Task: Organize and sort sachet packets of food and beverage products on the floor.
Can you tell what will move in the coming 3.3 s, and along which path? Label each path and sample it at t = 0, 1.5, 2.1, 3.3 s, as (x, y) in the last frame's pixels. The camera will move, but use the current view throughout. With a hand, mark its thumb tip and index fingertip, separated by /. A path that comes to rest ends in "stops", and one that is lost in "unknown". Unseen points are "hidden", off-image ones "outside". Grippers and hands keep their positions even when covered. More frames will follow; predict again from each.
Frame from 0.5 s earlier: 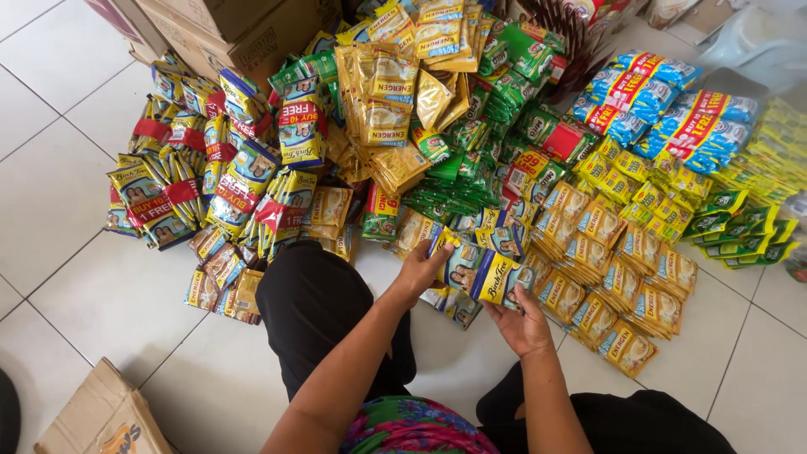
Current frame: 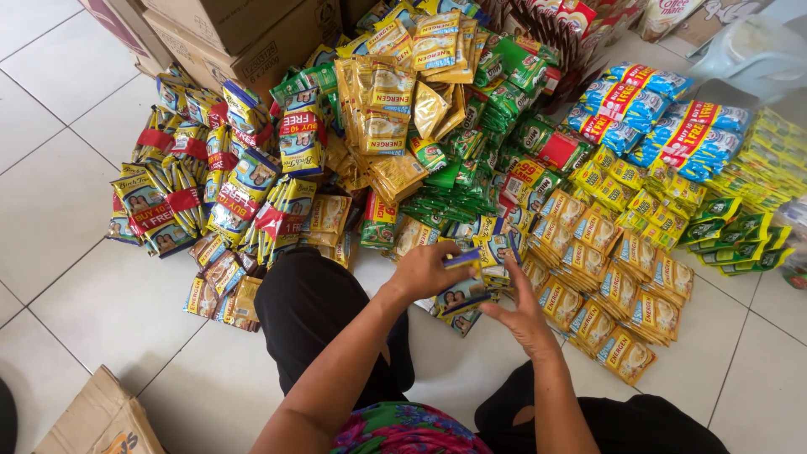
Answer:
strip of yellow and blue Birch Tree sachets: (464, 280) (597, 319) (542, 290) (521, 308)
left hand: (474, 272)/(460, 255) (464, 273)/(479, 274) (493, 263)/(512, 266) (485, 292)/(506, 303)
right hand: (482, 307)/(508, 259) (645, 333)/(643, 284) (547, 299)/(561, 273) (522, 296)/(533, 276)

